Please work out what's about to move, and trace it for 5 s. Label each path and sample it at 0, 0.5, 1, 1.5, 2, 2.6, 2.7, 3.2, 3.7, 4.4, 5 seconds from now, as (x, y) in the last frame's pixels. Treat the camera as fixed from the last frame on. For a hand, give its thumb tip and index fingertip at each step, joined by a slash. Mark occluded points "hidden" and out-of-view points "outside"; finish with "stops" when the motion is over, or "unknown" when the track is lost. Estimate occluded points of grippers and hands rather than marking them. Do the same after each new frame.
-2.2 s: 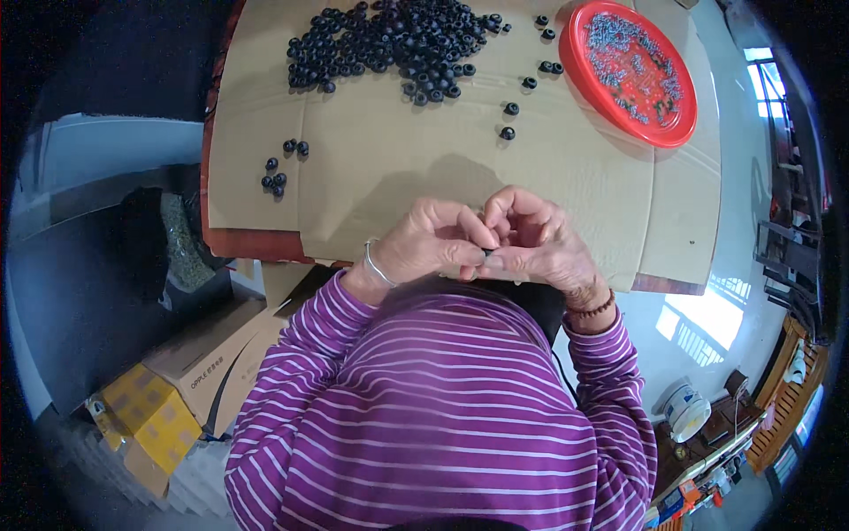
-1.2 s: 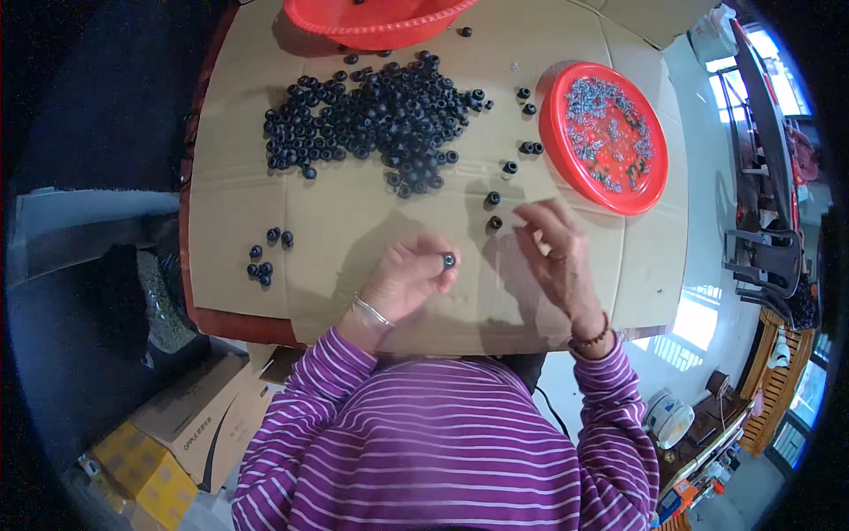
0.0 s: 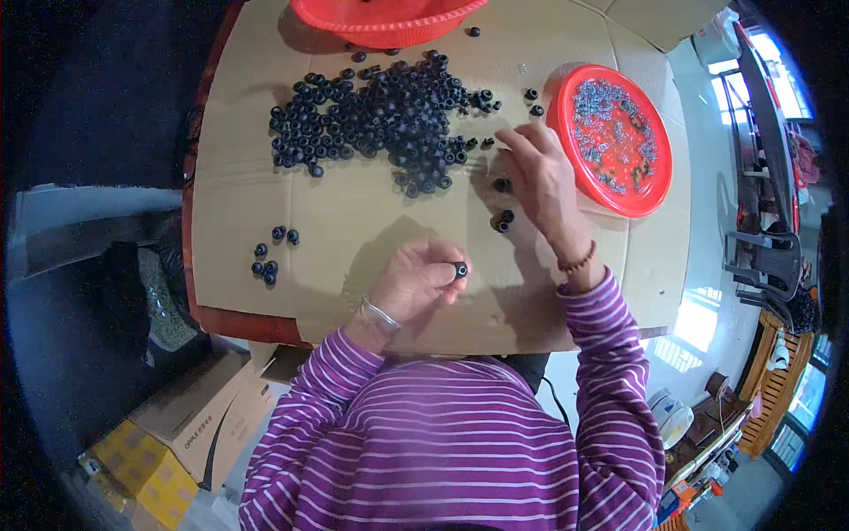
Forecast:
black round bead: (459, 269) (459, 261) (494, 311) (521, 341) (525, 345) (522, 349) (519, 353) (494, 437) (408, 360) (299, 243) (295, 237)
small black plug: (488, 142) (514, 226) (569, 367) (574, 395) (561, 414) (551, 408) (548, 408) hidden hidden hidden hidden
left hand: (451, 268)/(454, 259) (450, 274)/(454, 264) (512, 373)/(522, 360) (541, 398)/(548, 391) (535, 399)/(544, 387) (533, 399)/(537, 384) (531, 403)/(536, 387) (490, 471)/(512, 426) (450, 454)/(459, 424) (317, 270)/(312, 256) (534, 217)/(543, 197)
right hand: (511, 156)/(502, 136) (517, 231)/(520, 224) (573, 370)/(575, 355) (572, 397)/(575, 390) (558, 411)/(573, 412) (553, 401)/(564, 405) (553, 400)/(563, 403) (506, 475)/(502, 463) (460, 454)/(457, 439) (534, 258)/(526, 239) (554, 220)/(563, 199)

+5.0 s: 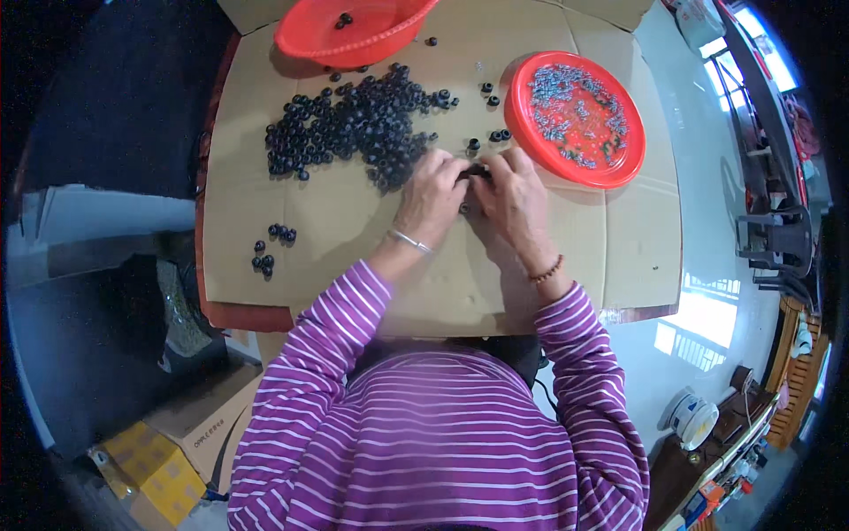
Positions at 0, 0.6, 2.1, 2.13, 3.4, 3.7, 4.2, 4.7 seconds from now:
black round bead: (467, 171) (446, 190) (427, 195) (427, 199) (446, 237) (452, 236) (450, 280) (458, 278)
small metal spring: hidden hidden hidden hidden (479, 251) (492, 231) (459, 283) (462, 287)
left hand: (463, 182)/(466, 161) (457, 189)/(458, 176) (419, 199)/(427, 183) (420, 202)/(427, 187) (424, 244)/(437, 228) (433, 240)/(441, 225) (445, 281)/(448, 269) (449, 286)/(452, 276)
right hand: (480, 180)/(483, 160) (561, 168)/(564, 148) (508, 211)/(511, 198) (505, 211)/(509, 198) (482, 263)/(478, 254) (492, 238)/(493, 218) (468, 287)/(469, 280) (468, 290)/(469, 286)

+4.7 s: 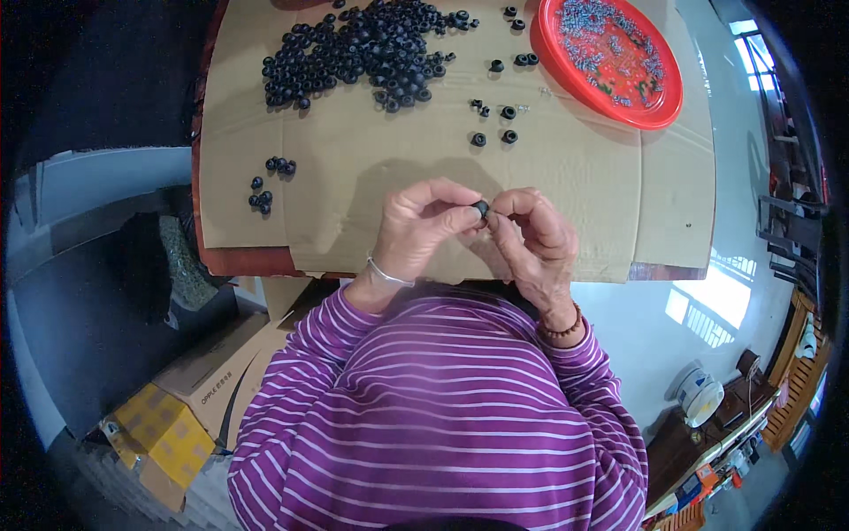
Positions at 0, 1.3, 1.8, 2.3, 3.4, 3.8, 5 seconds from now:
black round bead: (480, 208) (436, 137) (427, 136) (441, 142) (439, 168) (465, 219) (439, 243)
small black plug: (484, 112) (484, 112) (498, 130) (494, 167) stops
small metal spring: (488, 214) hidden hidden hidden (454, 168) (472, 231) hidden
left hand: (472, 211)/(476, 199) (425, 141)/(431, 125) (414, 139)/(422, 126) (431, 145)/(437, 129) (425, 167)/(434, 153) (449, 218)/(461, 201) (431, 238)/(438, 231)
right hand: (495, 218)/(497, 212) (494, 109)/(493, 88) (493, 115)/(488, 100) (509, 161)/(508, 144) (467, 184)/(467, 174) (480, 244)/(489, 238) (496, 207)/(499, 186)

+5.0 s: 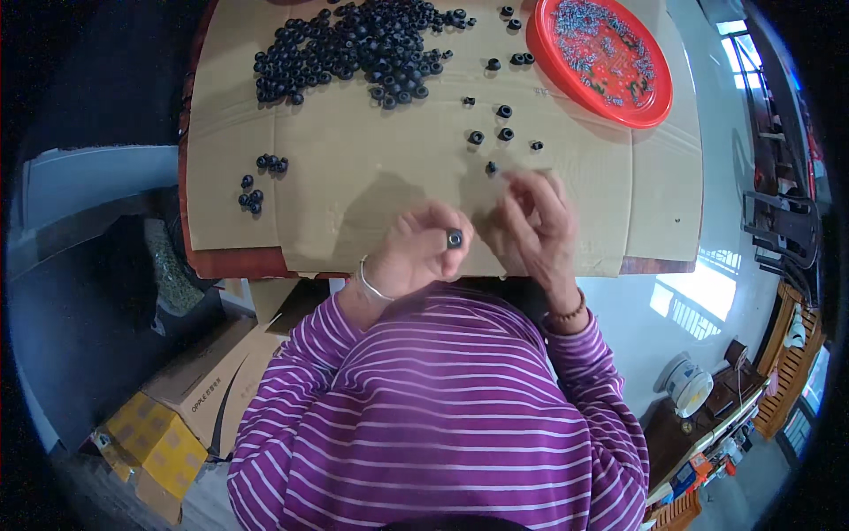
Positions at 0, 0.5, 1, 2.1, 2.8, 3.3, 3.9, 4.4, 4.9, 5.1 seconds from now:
black round bead: (454, 239) (448, 213) (484, 221) (495, 241) (486, 259) (464, 421) (266, 177) (273, 169) stops
black round bead: (475, 137) (475, 137) (475, 137) (475, 137) (475, 137) (475, 137) (475, 137) (475, 137) (477, 136) (457, 137)
small black plug: (491, 169) (503, 198) (528, 231) (511, 247) hidden hidden hidden hidden hidden hidden
small metal spring: hidden hidden hidden hidden hidden hidden hidden (540, 79) (534, 115) (530, 133)
left hand: (445, 233)/(453, 226) (429, 209)/(439, 196) (473, 226)/(483, 212) (474, 247)/(486, 230) (475, 274)/(482, 225) (415, 449)/(435, 406) (265, 175)/(259, 165) (411, 153)/(404, 122) (483, 131)/(488, 117) (454, 125)/(465, 104)
right hand: (505, 203)/(508, 183) (500, 202)/(503, 189) (534, 248)/(538, 230) (499, 261)/(523, 250) (494, 285)/(502, 261) (425, 441)/(419, 423) (485, 179)/(485, 156) (563, 106)/(561, 95) (552, 89)/(548, 74) (557, 108)/(559, 95)

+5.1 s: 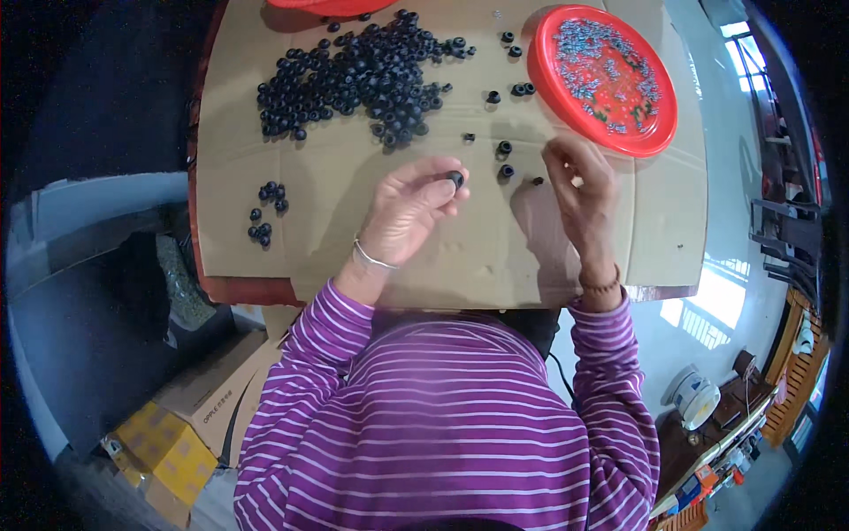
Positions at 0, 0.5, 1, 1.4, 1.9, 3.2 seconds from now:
black round bead: (454, 179) (445, 221) (457, 241) (462, 251) (472, 251) (418, 224)
small black plug: (468, 137) (468, 137) (468, 137) (468, 137) (468, 137) (477, 194)
small metal spring: (518, 192) (502, 250) (512, 271) (499, 289) (471, 275) hidden
left hand: (443, 187)/(454, 164) (423, 242)/(438, 212) (432, 260)/(445, 232) (439, 272)/(449, 252) (451, 267)/(458, 250) (378, 230)/(384, 214)
right hand: (549, 158)/(551, 145) (509, 258)/(510, 244) (518, 279)/(520, 265) (505, 299)/(514, 282) (476, 283)/(483, 276) (443, 206)/(445, 192)

